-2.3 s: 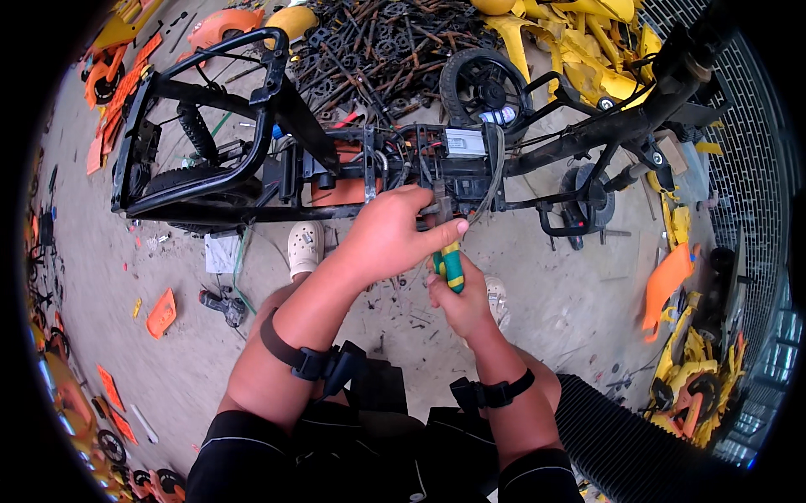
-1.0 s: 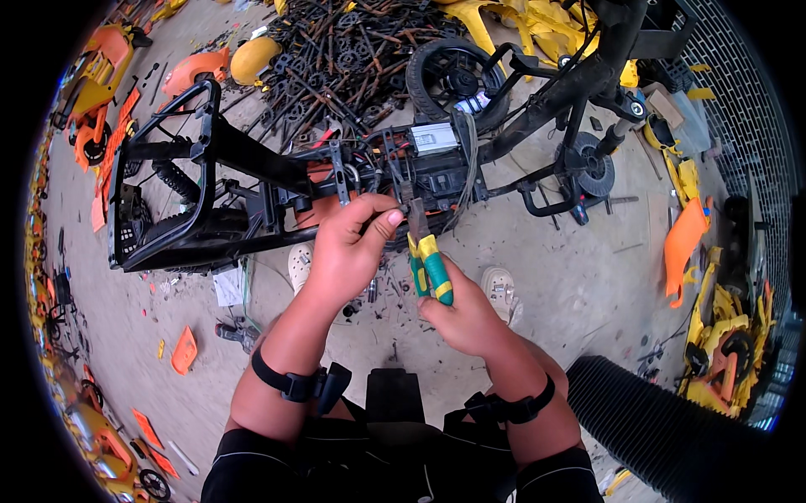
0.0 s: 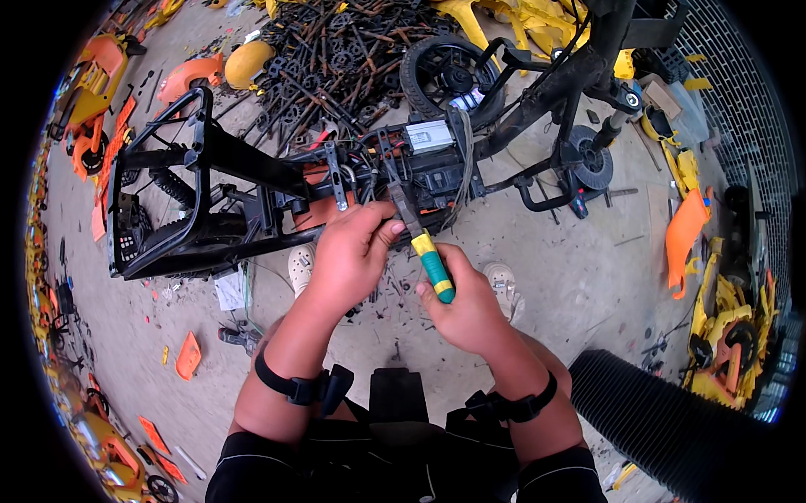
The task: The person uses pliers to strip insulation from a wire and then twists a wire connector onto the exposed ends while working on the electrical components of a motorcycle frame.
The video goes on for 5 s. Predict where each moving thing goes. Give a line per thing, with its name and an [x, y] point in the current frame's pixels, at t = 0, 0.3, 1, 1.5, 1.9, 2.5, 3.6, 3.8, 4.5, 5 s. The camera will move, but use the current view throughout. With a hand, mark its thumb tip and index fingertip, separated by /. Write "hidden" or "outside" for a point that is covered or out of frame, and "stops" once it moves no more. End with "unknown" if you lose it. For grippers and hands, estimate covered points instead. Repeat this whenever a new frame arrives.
green and yellow pliers: [422, 241] [539, 205] [514, 227] [461, 260] [443, 274] [437, 277] [429, 278] [430, 280] [428, 280] [469, 258]
small dark wire connector: [398, 220] [379, 221] [401, 245] [408, 246] [403, 252] [388, 261] [377, 266] [378, 265] [383, 260] [391, 248]
left hand: [398, 225]/[392, 217] [380, 228]/[384, 230] [405, 253]/[408, 237] [413, 261]/[410, 239] [406, 262]/[401, 241] [394, 263]/[388, 252] [376, 264]/[376, 260] [383, 265]/[371, 261] [382, 252]/[370, 259] [398, 254]/[381, 244]
right hand: [421, 287]/[431, 249] [499, 240]/[514, 220] [496, 271]/[493, 229] [457, 312]/[464, 242] [463, 311]/[467, 240] [480, 298]/[473, 241] [473, 287]/[468, 237] [473, 291]/[467, 241] [459, 317]/[453, 254] [465, 323]/[453, 266]

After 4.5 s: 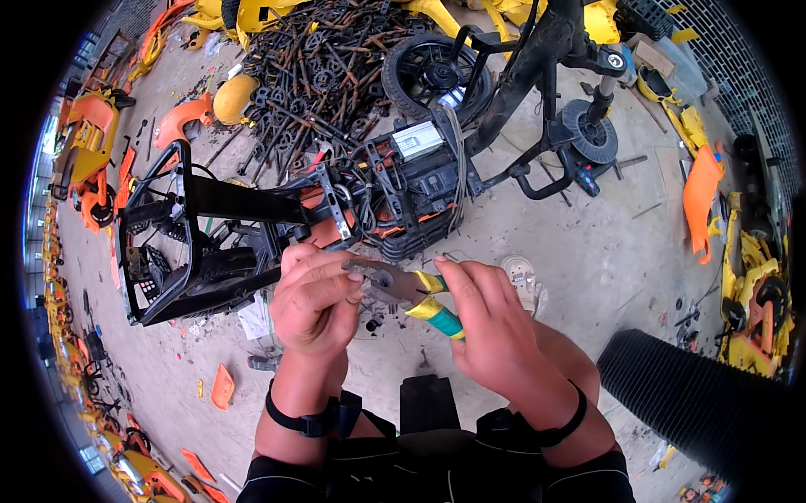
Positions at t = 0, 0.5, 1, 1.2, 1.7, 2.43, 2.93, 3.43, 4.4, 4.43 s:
green and yellow pliers: [422, 293] [463, 264] [444, 289] [441, 288] [437, 293] [399, 266] [395, 269] [389, 281] [385, 275] [382, 275]
small dark wire connector: [365, 283] [376, 267] [399, 266] [396, 269] [383, 284] [427, 286] [437, 303] [435, 302] [429, 295] [426, 294]
left hand: [365, 274]/[351, 284] [385, 272]/[365, 265] [404, 282]/[385, 263] [405, 280]/[386, 262] [390, 287]/[374, 274] [428, 303]/[429, 286] [434, 309]/[433, 294] [429, 310]/[428, 291] [423, 303]/[420, 288] [421, 302]/[417, 286]
right hand: [462, 326]/[442, 264] [467, 332]/[448, 275] [463, 344]/[443, 277] [473, 331]/[457, 258] [483, 315]/[466, 254] [426, 327]/[434, 263] [450, 308]/[446, 293] [454, 307]/[448, 296] [453, 297]/[454, 291] [457, 294]/[457, 288]

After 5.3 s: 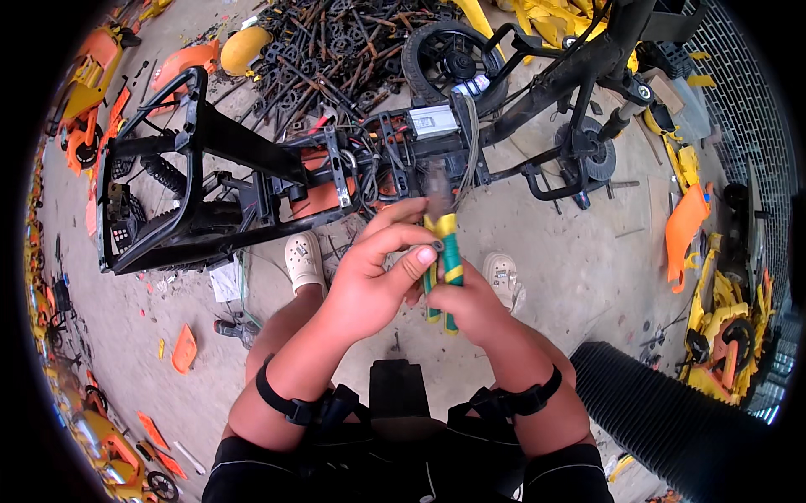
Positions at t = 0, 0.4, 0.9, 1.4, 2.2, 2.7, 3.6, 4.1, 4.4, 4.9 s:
green and yellow pliers: [442, 234] [467, 225] [458, 221] [443, 244] [444, 255] [437, 263] [432, 267] [440, 273] [442, 272] [420, 277]
small dark wire connector: [437, 246] [383, 210] [391, 207] [407, 222] [398, 237] [388, 247] [385, 251] [392, 259] [391, 254] [373, 254]
left hand: [429, 255]/[431, 243] [383, 218]/[380, 204] [394, 222]/[387, 207] [401, 234]/[397, 214] [388, 234]/[389, 228] [376, 238]/[377, 239] [368, 241]/[363, 249] [381, 245]/[366, 265] [390, 248]/[372, 247] [366, 237]/[372, 231]
right hand: [423, 291]/[407, 260] [447, 280]/[446, 233] [455, 275]/[463, 215] [459, 288]/[469, 208] [468, 293]/[476, 220] [473, 291]/[474, 230] [463, 304]/[465, 230] [479, 299]/[477, 238] [476, 304]/[479, 243] [450, 307]/[455, 255]

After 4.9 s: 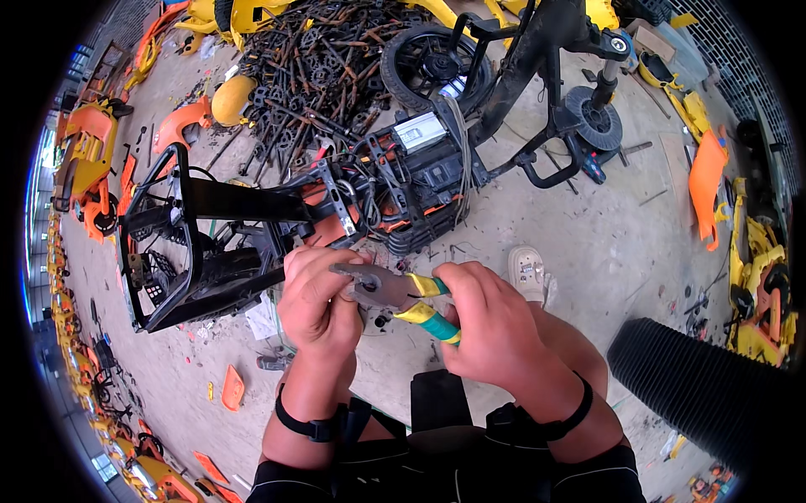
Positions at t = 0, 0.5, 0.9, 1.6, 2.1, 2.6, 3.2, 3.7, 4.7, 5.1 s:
green and yellow pliers: [414, 298] [407, 296] [423, 272] [446, 261] [431, 263] [422, 267] [429, 274] [435, 271] [430, 278] [496, 239]
small dark wire connector: [358, 285] [353, 283] [377, 247] [385, 244] [396, 248] [382, 253] [396, 248] [400, 251] [391, 254] [380, 266]
left hand: [350, 270]/[351, 265] [343, 268]/[348, 260] [374, 254]/[365, 248] [387, 254]/[375, 243] [396, 260]/[388, 246] [382, 265]/[375, 249] [398, 264]/[387, 257] [399, 263]/[392, 260] [385, 265]/[384, 260] [375, 267]/[383, 263]
right hand: [453, 321]/[442, 271] [447, 319]/[435, 278] [443, 313]/[432, 266] [458, 320]/[432, 275] [451, 313]/[446, 234] [455, 306]/[442, 230] [440, 330]/[426, 260] [457, 329]/[430, 256] [431, 331]/[423, 286] [482, 302]/[459, 245]

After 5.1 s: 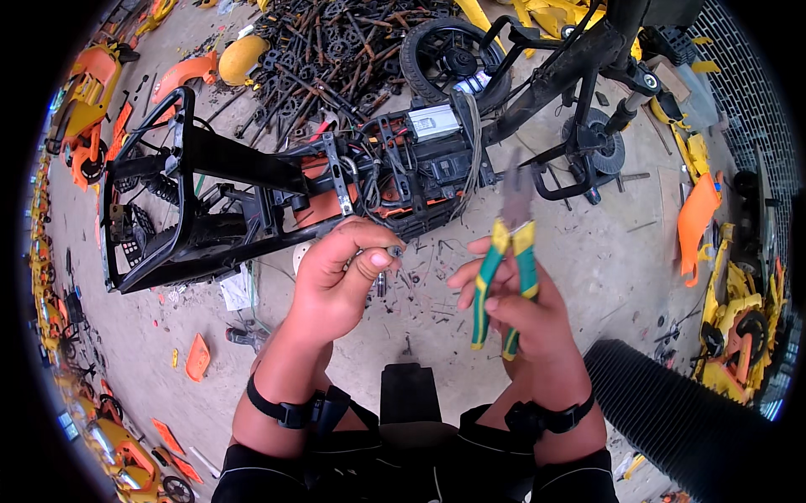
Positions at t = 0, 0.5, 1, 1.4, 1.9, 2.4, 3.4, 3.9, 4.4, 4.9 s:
green and yellow pliers: [513, 243] [446, 273] [443, 274] [443, 273] [437, 274] [435, 268] [536, 225] [448, 272] stops
small dark wire connector: [393, 251] [417, 241] [417, 240] [415, 241] [405, 244] [402, 236] [401, 241] [415, 240] stops
left hand: [388, 252]/[395, 249] [407, 251]/[406, 240] [411, 253]/[403, 243] [408, 254]/[402, 244] [397, 249]/[392, 243] [400, 246]/[391, 234] [399, 252]/[394, 242] [415, 253]/[410, 233] [426, 254]/[418, 240] [419, 256]/[409, 243]
right hand: [490, 303]/[473, 243] [448, 337]/[434, 278] [449, 330]/[435, 272] [454, 327]/[438, 269] [447, 328]/[435, 269] [428, 319]/[426, 266] [508, 269]/[512, 220] [454, 326]/[440, 270] [460, 323]/[452, 265] [460, 321]/[455, 258]

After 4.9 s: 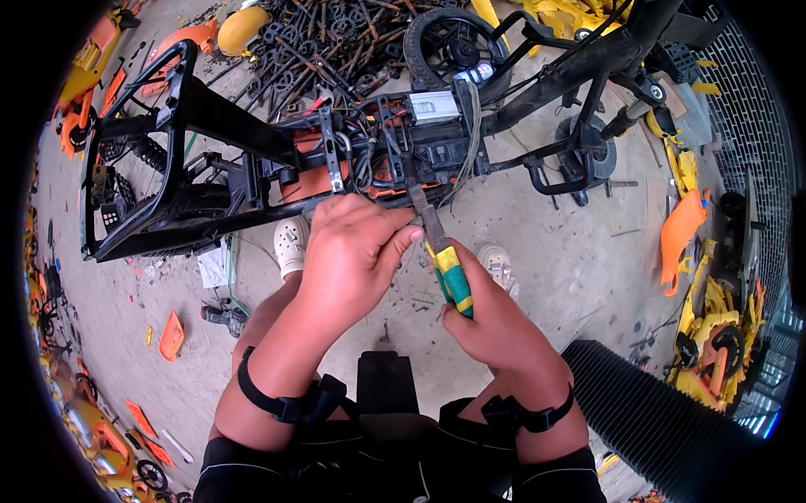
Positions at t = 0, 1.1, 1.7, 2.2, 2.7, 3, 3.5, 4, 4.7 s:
green and yellow pliers: [442, 255] [474, 240] [444, 258] [442, 258] [436, 261] [430, 263] [427, 265] [428, 255] [425, 247]
small dark wire connector: [418, 223] [399, 218] [415, 223] [416, 226] [410, 231] [401, 232] [397, 232] [400, 222] [397, 211]
left hand: [417, 236]/[406, 222] [401, 231]/[395, 213] [415, 236]/[407, 217] [416, 240]/[401, 224] [411, 242]/[396, 231] [400, 238]/[387, 231] [391, 238]/[383, 231] [403, 235]/[395, 221] [394, 220]/[385, 217]
right hand: [451, 307]/[449, 242] [466, 295]/[461, 232] [451, 311]/[443, 245] [451, 312]/[444, 245] [452, 319]/[440, 243] [447, 320]/[430, 239] [441, 322]/[428, 242] [423, 305]/[424, 256] [419, 291]/[433, 253]

